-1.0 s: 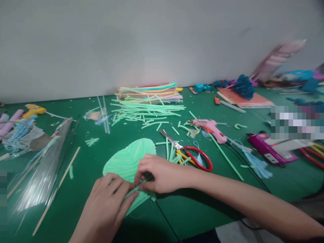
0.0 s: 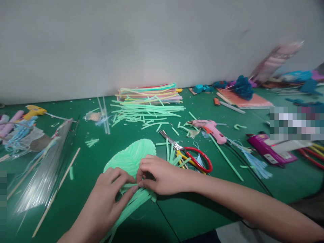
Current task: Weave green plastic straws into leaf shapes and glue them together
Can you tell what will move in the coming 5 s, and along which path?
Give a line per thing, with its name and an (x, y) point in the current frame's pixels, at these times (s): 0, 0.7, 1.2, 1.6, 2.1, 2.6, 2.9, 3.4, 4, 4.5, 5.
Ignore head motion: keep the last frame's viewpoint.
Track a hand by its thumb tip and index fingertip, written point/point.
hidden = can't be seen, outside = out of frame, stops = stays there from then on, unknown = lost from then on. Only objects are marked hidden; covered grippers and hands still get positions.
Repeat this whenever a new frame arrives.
left hand: (135, 188)/(135, 185) (117, 203)/(118, 202) (112, 204)/(118, 201) (117, 201)/(119, 197) (130, 193)/(133, 189) (131, 188)/(134, 190) (129, 189)/(132, 185) (130, 189)/(136, 187) (127, 190)/(134, 190) (130, 190)/(129, 196) (129, 190)/(129, 195)
right hand: (140, 186)/(139, 184) (139, 190)/(138, 189) (139, 185)/(140, 187) (137, 188)/(137, 186) (137, 187)/(140, 182) (138, 188)/(140, 185) (139, 187)/(138, 180) (138, 189)/(139, 185) (138, 188)/(138, 185) (135, 193)/(140, 187) (134, 191)/(139, 187)

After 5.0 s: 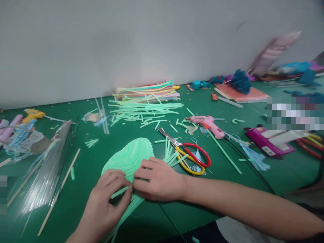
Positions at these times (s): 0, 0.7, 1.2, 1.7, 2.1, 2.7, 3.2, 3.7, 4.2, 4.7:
green woven leaf with loose strands: (128, 164) (128, 164) (127, 164) (127, 163) (127, 165) (127, 165) (126, 166) (126, 164) (126, 161) (116, 157)
left hand: (129, 187)/(130, 192) (127, 186)/(131, 185) (126, 187)/(130, 187) (128, 188)/(134, 184) (127, 186)/(133, 185) (128, 190)/(133, 192) (124, 192)/(127, 193) (114, 197)/(118, 190) (126, 164)/(118, 141) (110, 140)/(115, 135)
right hand: (134, 188)/(139, 184) (136, 186)/(136, 183) (136, 187)/(136, 184) (142, 181)/(138, 176) (149, 172)/(148, 170) (146, 175)/(150, 172) (150, 171)/(155, 167) (155, 161)/(160, 159) (150, 176)/(151, 164) (156, 147)/(156, 122)

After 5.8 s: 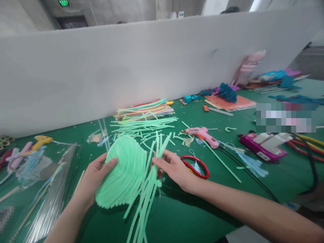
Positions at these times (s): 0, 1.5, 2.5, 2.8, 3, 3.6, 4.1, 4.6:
green woven leaf with loose strands: (126, 172) (129, 175) (127, 175) (127, 175) (127, 175) (122, 174) (109, 164) (117, 164)
left hand: (117, 159)/(118, 150) (122, 161)/(121, 154) (120, 160)/(121, 153) (122, 161)/(123, 155) (123, 161)/(124, 154) (114, 158)/(115, 153) (98, 167)/(83, 155) (109, 168)/(97, 156)
right hand: (151, 158)/(155, 162) (157, 165)/(152, 164) (143, 204)/(142, 197) (140, 214)/(135, 209) (142, 208)/(142, 204) (144, 197)/(150, 191) (134, 160)/(139, 151) (144, 154)/(142, 150)

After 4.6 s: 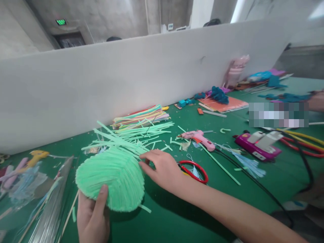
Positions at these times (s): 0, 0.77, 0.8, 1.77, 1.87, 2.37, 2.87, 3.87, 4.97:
green woven leaf with loose strands: (114, 175) (116, 179) (116, 179) (141, 214) (142, 213) (141, 215) (142, 216) stops
right hand: (141, 163)/(139, 159) (142, 163)/(141, 164) (142, 162)/(141, 163) (144, 184)/(144, 185) (146, 182)/(144, 182) (143, 183)/(144, 182) (141, 184)/(145, 182) (145, 183)/(147, 183) (144, 186)/(146, 185)

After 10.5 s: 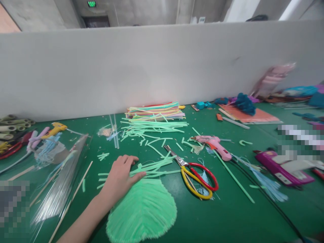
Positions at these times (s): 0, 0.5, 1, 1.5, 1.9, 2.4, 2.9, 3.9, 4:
left hand: (144, 172)/(139, 161) (140, 173)/(141, 173) (141, 175)/(142, 174) (141, 174)/(143, 175) stops

